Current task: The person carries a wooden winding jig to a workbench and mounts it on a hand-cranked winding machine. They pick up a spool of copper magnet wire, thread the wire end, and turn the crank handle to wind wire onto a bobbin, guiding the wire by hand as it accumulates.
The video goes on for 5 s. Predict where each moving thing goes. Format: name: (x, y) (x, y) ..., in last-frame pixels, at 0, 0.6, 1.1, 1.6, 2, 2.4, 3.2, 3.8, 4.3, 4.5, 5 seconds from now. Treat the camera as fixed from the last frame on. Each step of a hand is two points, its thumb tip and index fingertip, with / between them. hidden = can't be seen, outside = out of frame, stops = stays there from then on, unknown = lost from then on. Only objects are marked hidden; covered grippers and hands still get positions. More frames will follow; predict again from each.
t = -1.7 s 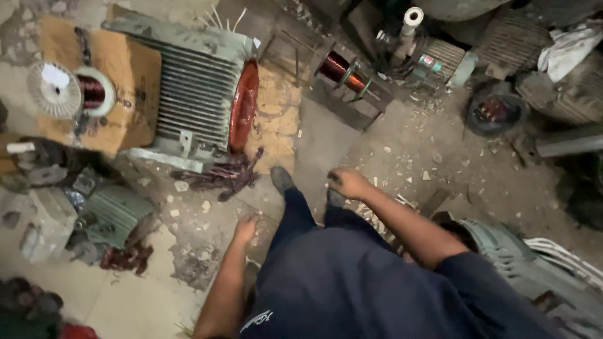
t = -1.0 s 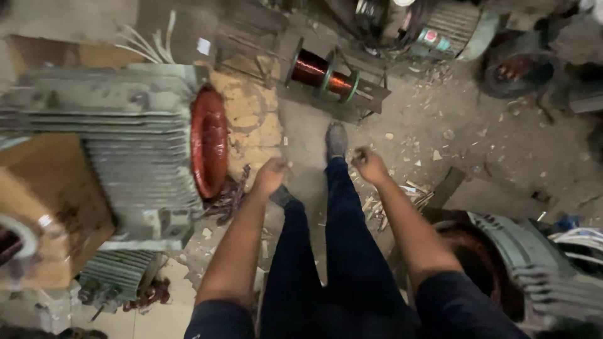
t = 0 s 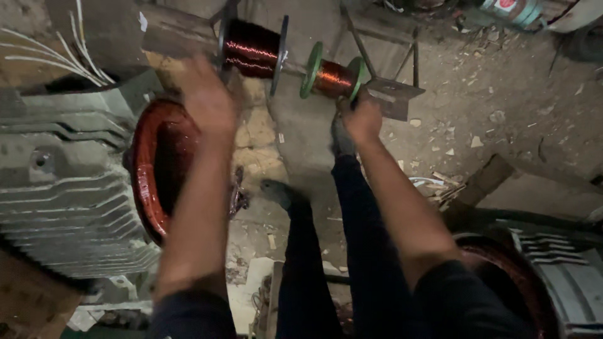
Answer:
green spool of copper wire: (333, 77) (338, 92) (473, 178) (404, 212) (220, 210) (152, 255) (221, 203) (41, 270) outside stops
white spool of dark copper wire: outside outside outside outside outside outside outside (249, 337) (251, 319) (232, 314) (198, 303)
metal spool rod: (294, 69) (298, 78) (300, 80) (294, 93) stops
left hand: (247, 47)/(220, 29) (303, 30)/(308, 23) (297, 38)/(297, 32) (324, 164)/(326, 146) outside outside outside (239, 336)/(246, 328) (246, 324)/(249, 314) (233, 322)/(233, 312) (195, 311)/(179, 297)
right hand: (330, 83)/(347, 70) (342, 93)/(364, 86) (484, 185)/(501, 179) (425, 247)/(440, 220) (214, 322)/(187, 293) outside (164, 307)/(156, 290) outside outside outside (197, 296)/(194, 262)

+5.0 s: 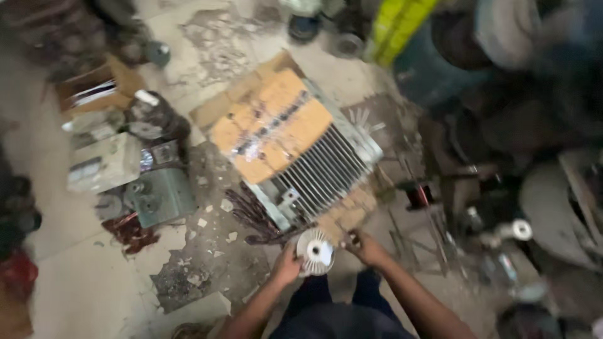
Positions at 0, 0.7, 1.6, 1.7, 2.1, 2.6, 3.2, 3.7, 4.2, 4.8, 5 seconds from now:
white spool of dark copper wire: (315, 251) (438, 244) (442, 273) (429, 264) (424, 293) (456, 297) (541, 318) (519, 283) (513, 256) (486, 256) (466, 260)
left hand: (306, 254)/(300, 239) (421, 238)/(418, 231) (396, 253)/(403, 246) (391, 256)/(395, 236) (397, 301)/(399, 261) (417, 268)/(411, 231) outside/(498, 241) (499, 301)/(474, 216) (497, 251)/(488, 221) (467, 231)/(460, 242) (454, 243)/(440, 240)
right hand: (342, 244)/(350, 230) (440, 243)/(440, 234) (430, 326)/(433, 296) (436, 325)/(459, 300) (434, 324)/(463, 239) outside/(537, 282) outside (499, 338)/outside (482, 295)/(491, 297) (498, 291)/(533, 262) (470, 279)/(486, 254)

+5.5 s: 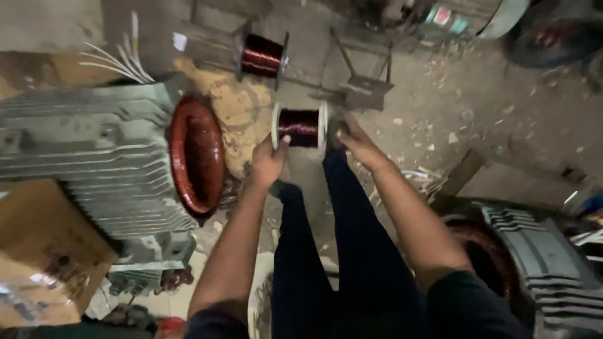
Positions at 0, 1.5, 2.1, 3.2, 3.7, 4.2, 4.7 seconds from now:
white spool of dark copper wire: (300, 127) (383, 110) (321, 84) (317, 69) stops
metal spool rod: (297, 79) (304, 78) (288, 69) (292, 64) stops
left hand: (292, 135)/(286, 127) (312, 59)/(317, 59) (280, 54)/(296, 58) (322, 55)/(330, 47) (317, 56)/(327, 51) (315, 58)/(322, 58) (318, 58)/(325, 52)
right hand: (321, 129)/(325, 100) (392, 126)/(394, 125) (327, 93)/(337, 92) (305, 81)/(309, 75) (317, 54)/(316, 52) (310, 70)/(311, 52) (302, 67)/(311, 44)

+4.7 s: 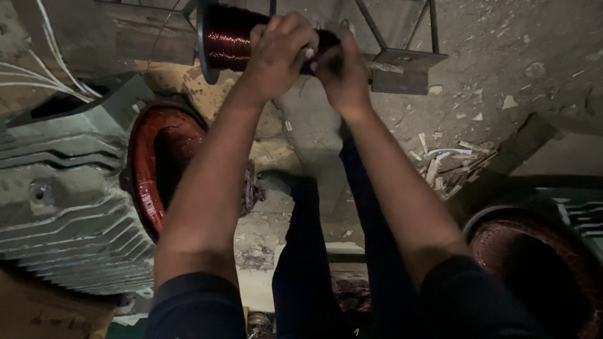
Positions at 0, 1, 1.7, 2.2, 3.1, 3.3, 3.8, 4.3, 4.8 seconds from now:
white spool of dark copper wire: (318, 51) (321, 51) (322, 51) (323, 52) (307, 68) stops
strands of copper wire: hidden hidden hidden (417, 133) (346, 138) (351, 152) (352, 151) (337, 157) (316, 186)
left hand: (328, 37)/(339, 28) (312, 48)/(321, 50) (333, 26)/(343, 27) (322, 41)/(331, 44) unknown
right hand: (302, 51)/(312, 9) (588, 196)/(594, 196) (323, 66)/(313, 46) (444, 157)/(436, 143) (340, 137)/(339, 128) (346, 140)/(345, 138) (353, 150)/(350, 142) (339, 156)/(337, 143) (306, 175)/(301, 166)

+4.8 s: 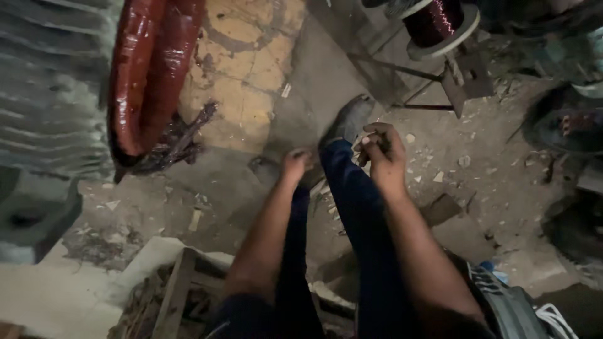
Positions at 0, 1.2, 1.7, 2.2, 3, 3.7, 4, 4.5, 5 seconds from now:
strands of copper wire: (363, 141) (345, 206) (320, 194) outside outside hidden hidden hidden outside
left hand: (318, 138)/(324, 135) outside outside outside outside unknown
right hand: (360, 123)/(360, 110) (342, 167)/(339, 154) (340, 203)/(320, 186) outside outside outside outside outside outside

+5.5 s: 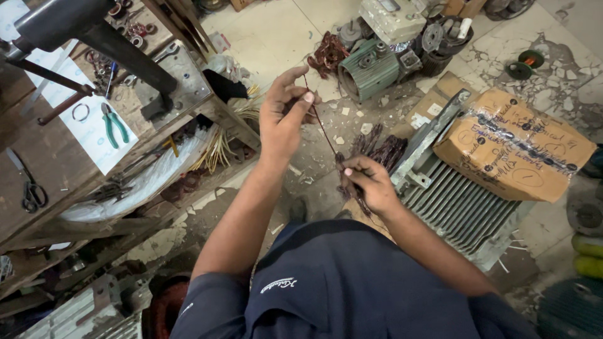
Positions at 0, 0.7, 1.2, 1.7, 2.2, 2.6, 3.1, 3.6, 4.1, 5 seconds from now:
strands of copper wire: (323, 129) (329, 129) (320, 138) (292, 136) (247, 117) (240, 113) (225, 101) (261, 119) (279, 119) (298, 124)
left hand: (308, 98)/(304, 68) (314, 92)/(310, 66) (294, 94)/(290, 77) (263, 94)/(261, 79) (217, 82)/(213, 67) (210, 78)/(207, 65) (184, 70)/(182, 54) (220, 113)/(220, 91) (268, 118)/(270, 122) (275, 99)/(272, 107)
right hand: (348, 171)/(342, 169) (352, 172)/(343, 166) (347, 172)/(344, 172) (327, 177)/(321, 174) (274, 133)/(267, 140) (268, 137)/(270, 142) (263, 126)/(261, 129) (268, 123)/(267, 129) (286, 121)/(285, 124) (305, 130)/(303, 120)

